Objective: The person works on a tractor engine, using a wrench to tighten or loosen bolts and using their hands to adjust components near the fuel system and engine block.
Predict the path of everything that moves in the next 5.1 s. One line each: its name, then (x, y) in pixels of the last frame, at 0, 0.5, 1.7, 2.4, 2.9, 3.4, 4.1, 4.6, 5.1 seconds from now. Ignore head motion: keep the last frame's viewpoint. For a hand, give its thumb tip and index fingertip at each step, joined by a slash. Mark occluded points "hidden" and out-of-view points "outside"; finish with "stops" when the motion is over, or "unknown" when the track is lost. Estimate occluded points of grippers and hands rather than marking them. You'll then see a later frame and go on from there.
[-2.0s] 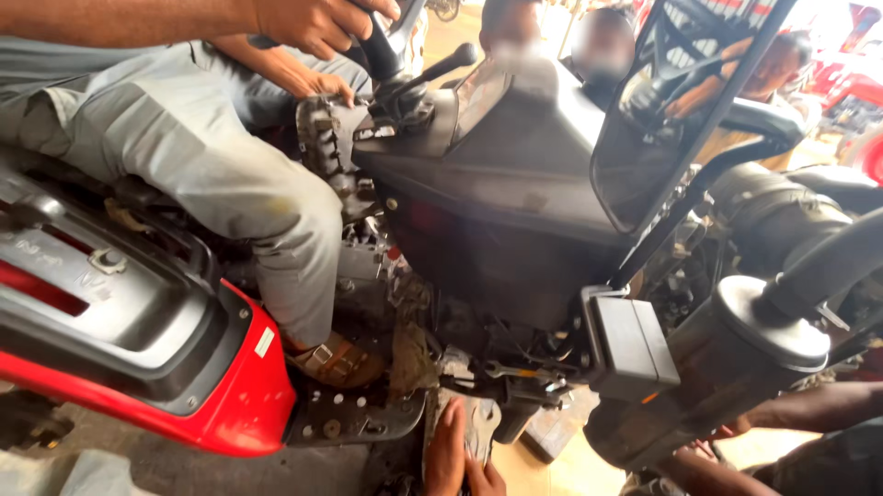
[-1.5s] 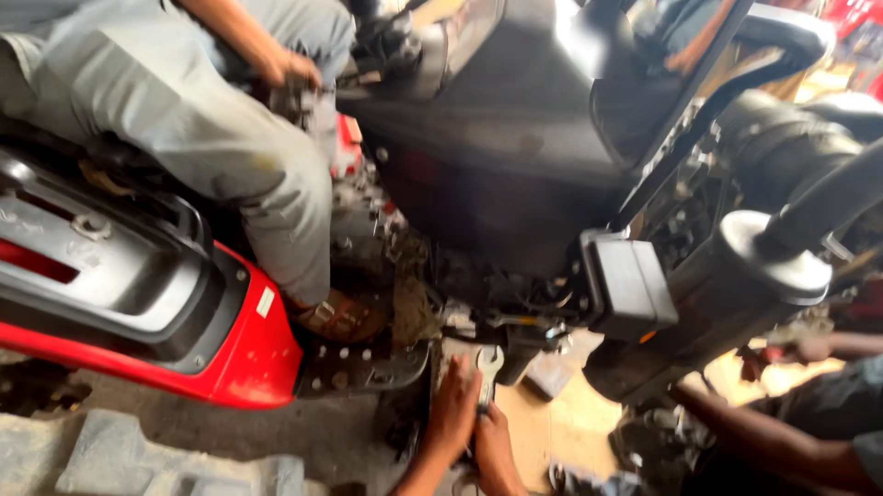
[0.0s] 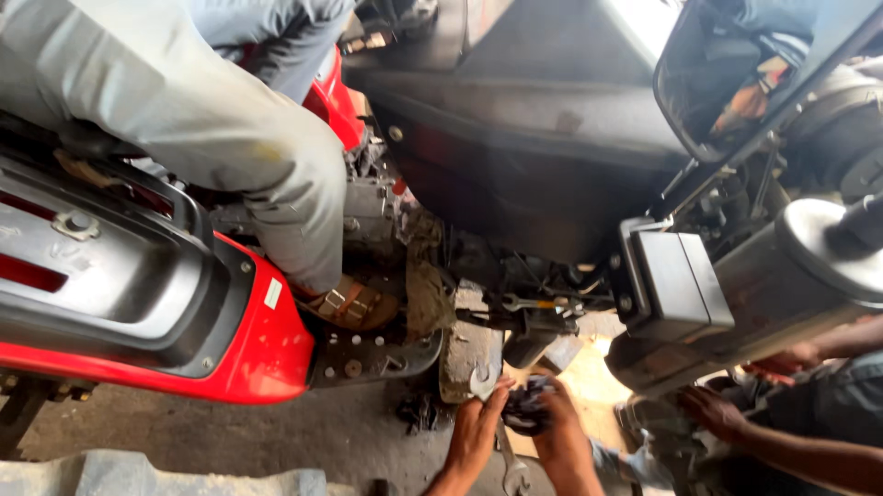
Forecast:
large silver open-end wrench: (499, 434) (502, 378) (465, 411) (478, 407) (503, 410) (480, 350) (428, 100) (371, 80) (382, 85)
dark striped cloth: (527, 406) (519, 386) (476, 384) (495, 382) (566, 390) (510, 397) (512, 398) (492, 400) (485, 427)
left hand: (501, 389)/(513, 393) (512, 382)/(513, 360) (466, 363)/(470, 361) (486, 376)/(495, 358) (527, 400)/(545, 397) (486, 326)/(499, 314) (431, 91)/(431, 60) (422, 40)/(420, 30) (431, 50)/(430, 42)
right hand: (546, 397)/(541, 378) (533, 352)/(527, 338) (492, 409)/(487, 389) (491, 390)/(497, 367) (563, 366)/(552, 360) (534, 374)/(523, 358) (505, 362)/(497, 377) (488, 388)/(484, 400) (474, 407)/(474, 422)

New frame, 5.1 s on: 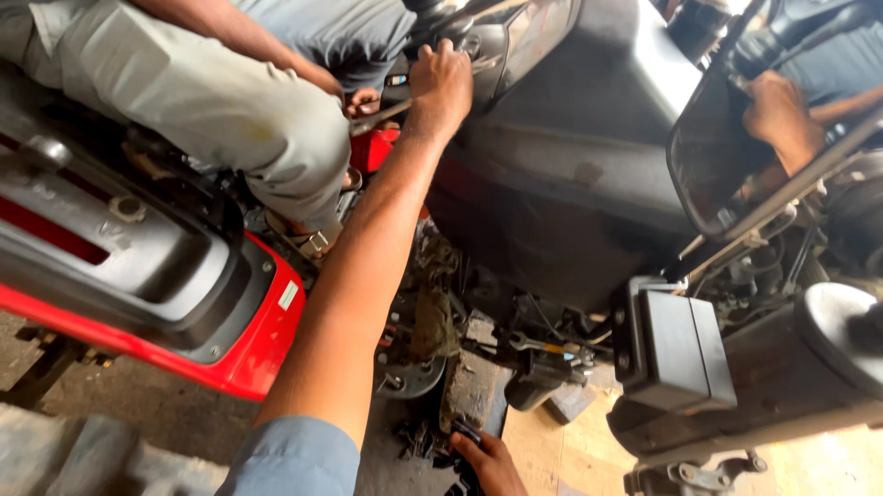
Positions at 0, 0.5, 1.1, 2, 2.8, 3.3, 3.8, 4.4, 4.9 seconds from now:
large silver open-end wrench: (406, 106) (398, 134) (406, 286) (415, 450) (397, 426) (399, 401) (415, 362) hidden hidden
steel open-end wrench: (546, 346) (546, 346) (546, 346) (533, 320) (464, 369) (450, 348) (449, 327) stops
dark striped cloth: (466, 457) outside (539, 413) (442, 421) (426, 417) (421, 418) (436, 382) (443, 367) (440, 351)
left hand: (456, 79)/(456, 71) (443, 77)/(444, 80) (505, 425)/(515, 405) (423, 405)/(427, 399) (410, 403)/(424, 390) (413, 401)/(421, 399) (426, 361)/(431, 358) (437, 351)/(439, 339) (432, 330)/(433, 324)
right hand: (458, 435)/(457, 451) (480, 462)/(472, 474) (560, 422)/(537, 401) (541, 331)/(543, 322) (455, 384)/(462, 370) (449, 344)/(446, 346) (447, 336)/(451, 324) (445, 333)/(451, 322) (447, 326)/(447, 321)

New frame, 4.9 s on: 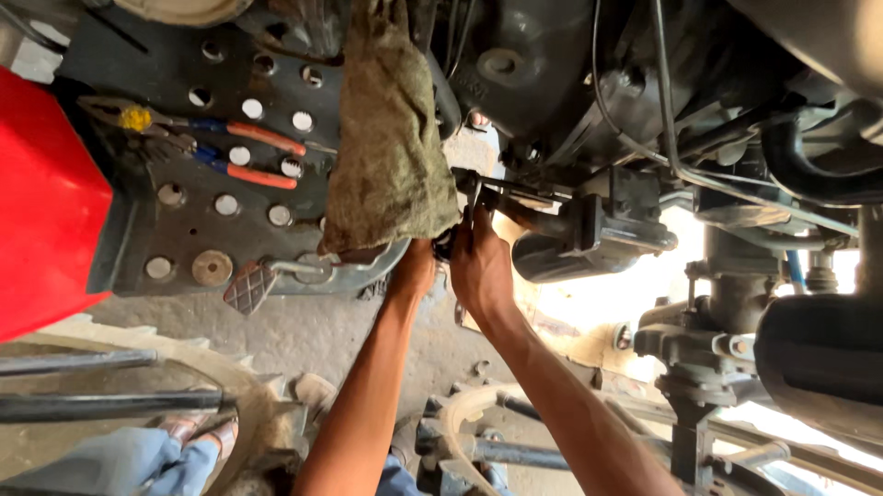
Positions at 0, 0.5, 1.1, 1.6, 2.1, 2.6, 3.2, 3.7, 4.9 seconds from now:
large silver open-end wrench: hidden hidden hidden hidden (423, 355) (452, 308) (456, 245) (470, 264) hidden
steel open-end wrench: (473, 209) (470, 205) (479, 215) (479, 243) (476, 237) (476, 237) (477, 245) (488, 238) (483, 252)
dark striped cloth: (443, 248) (439, 246) (448, 261) (449, 264) (422, 322) (439, 379) (472, 321) (469, 317) hidden
left hand: (431, 211)/(434, 195) (422, 213)/(436, 202) (426, 220)/(433, 203) (433, 225)/(438, 214) (395, 289)/(409, 286) (440, 318)/(452, 308) (464, 267)/(448, 262) (487, 244)/(475, 199) (506, 165)/(497, 156)
right hand: (466, 223)/(466, 207) (464, 222)/(463, 213) (474, 222)/(473, 217) (479, 232)/(462, 238) (429, 380)/(426, 371) (448, 343)/(432, 334) (475, 274)/(470, 278) (502, 275)/(482, 269) (484, 286)/(464, 286)

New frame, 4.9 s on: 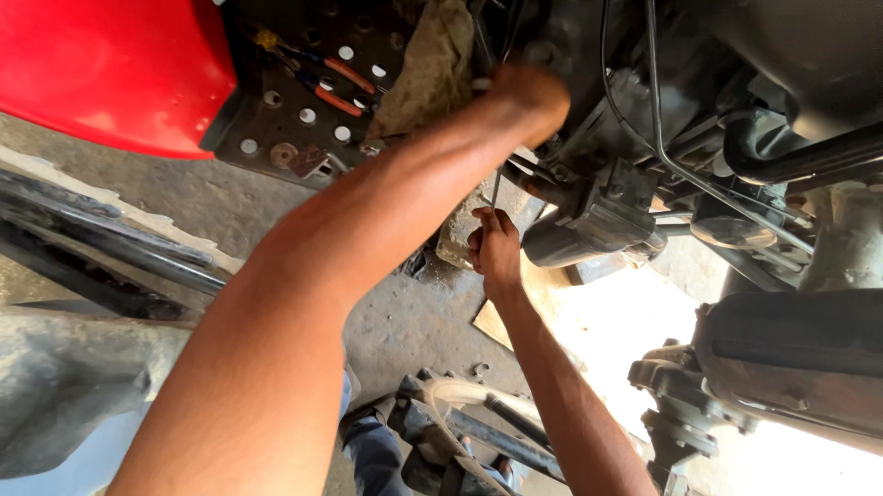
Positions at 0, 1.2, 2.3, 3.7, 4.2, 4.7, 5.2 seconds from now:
large silver open-end wrench: hidden (483, 149) (465, 186) (476, 179) (480, 187) (487, 191) (487, 192)
steel open-end wrench: (495, 200) (508, 161) (493, 191) (491, 187) (495, 195) stops
dark striped cloth: hidden hidden hidden (448, 257) (428, 262) (433, 271) (434, 273)
left hand: (531, 121)/(527, 116) (501, 173)/(479, 175) (472, 201)/(462, 218) (494, 210)/(484, 214) (480, 226)/(473, 237) (487, 202)/(459, 220) (481, 190)/(460, 216)
right hand: (488, 214)/(472, 215) (507, 172)/(495, 192) (489, 203)/(464, 201) (492, 195)/(476, 212) (496, 203)/(473, 214) (495, 209)/(487, 230) (496, 206)/(487, 226)

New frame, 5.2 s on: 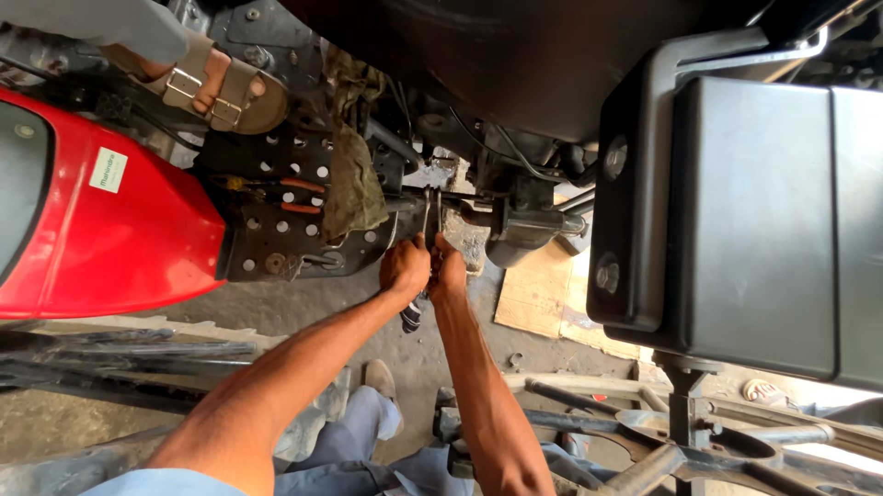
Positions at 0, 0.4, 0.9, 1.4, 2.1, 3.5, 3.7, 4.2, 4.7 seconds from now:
large silver open-end wrench: (425, 230) (425, 229) (423, 232) (385, 297) (416, 249) (390, 317) (394, 318) (363, 307) (368, 299)
steel open-end wrench: (439, 227) (440, 222) (433, 226) (434, 202) (438, 240) (400, 294) (402, 299) (374, 288) (378, 282)
dark striped cloth: (414, 310) (413, 312) (398, 300) (378, 367) hidden (415, 353) (409, 368) (419, 182) (410, 187)
left hand: (418, 232)/(415, 257) (420, 237)/(415, 261) (423, 258)/(423, 268) (392, 328)/(393, 331) (415, 263)/(413, 260) (402, 306)/(416, 322) (403, 315)/(412, 329) (375, 310)/(390, 320) (378, 305)/(390, 321)
right hand: (440, 235)/(440, 254) (440, 232)/(439, 247) (427, 244)/(425, 261) (436, 248)/(431, 263) (451, 251)/(441, 265) (427, 340)/(425, 333) (420, 338)/(408, 340) (409, 204)/(404, 182) (416, 192)/(417, 186)

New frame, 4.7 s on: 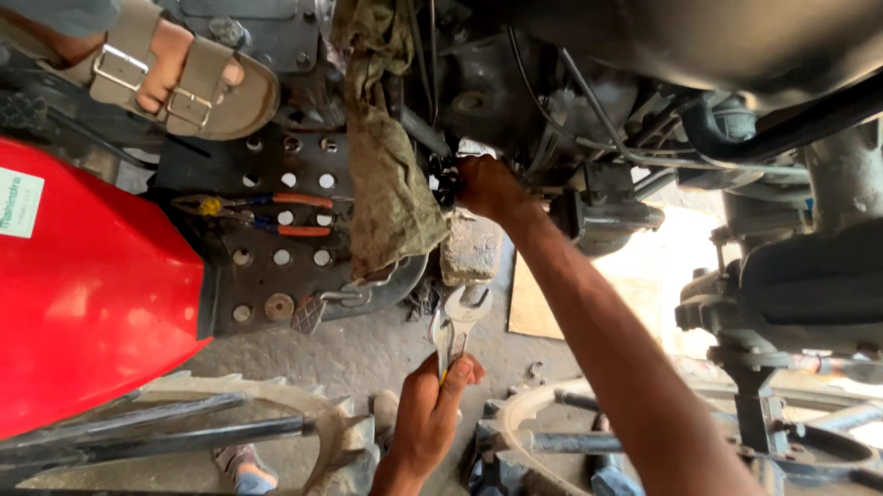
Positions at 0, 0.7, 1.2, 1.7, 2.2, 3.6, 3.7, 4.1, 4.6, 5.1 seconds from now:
large silver open-end wrench: (441, 350) (440, 349) (441, 349) (441, 347) (439, 348) (343, 424) (331, 411) (283, 406) (250, 262) (307, 163)
steel open-end wrench: (461, 331) (458, 328) (460, 327) (460, 326) (458, 329) (336, 398) (325, 390) (269, 378) (260, 230) hidden
dark striped cloth: (447, 182) (454, 195) (451, 199) (463, 258) (445, 186) (476, 204) (462, 182) (450, 261) (431, 399) (474, 447)
left hand: (462, 361)/(474, 375) (460, 357)/(472, 371) (464, 361)/(473, 375) (461, 361)/(472, 370) (459, 360)/(470, 371) (361, 414)/(347, 374) (348, 398)/(332, 365) (300, 389)/(297, 370) (266, 245)/(264, 236) (346, 185)/(341, 186)
right hand: (456, 188)/(454, 181) (457, 201)/(453, 184) (453, 204)/(453, 182) (477, 226)/(474, 224) (446, 196)/(447, 189) (478, 222)/(472, 196) (466, 209)/(455, 179) (455, 199)/(457, 182) (407, 409)/(442, 354) (441, 454)/(463, 420)

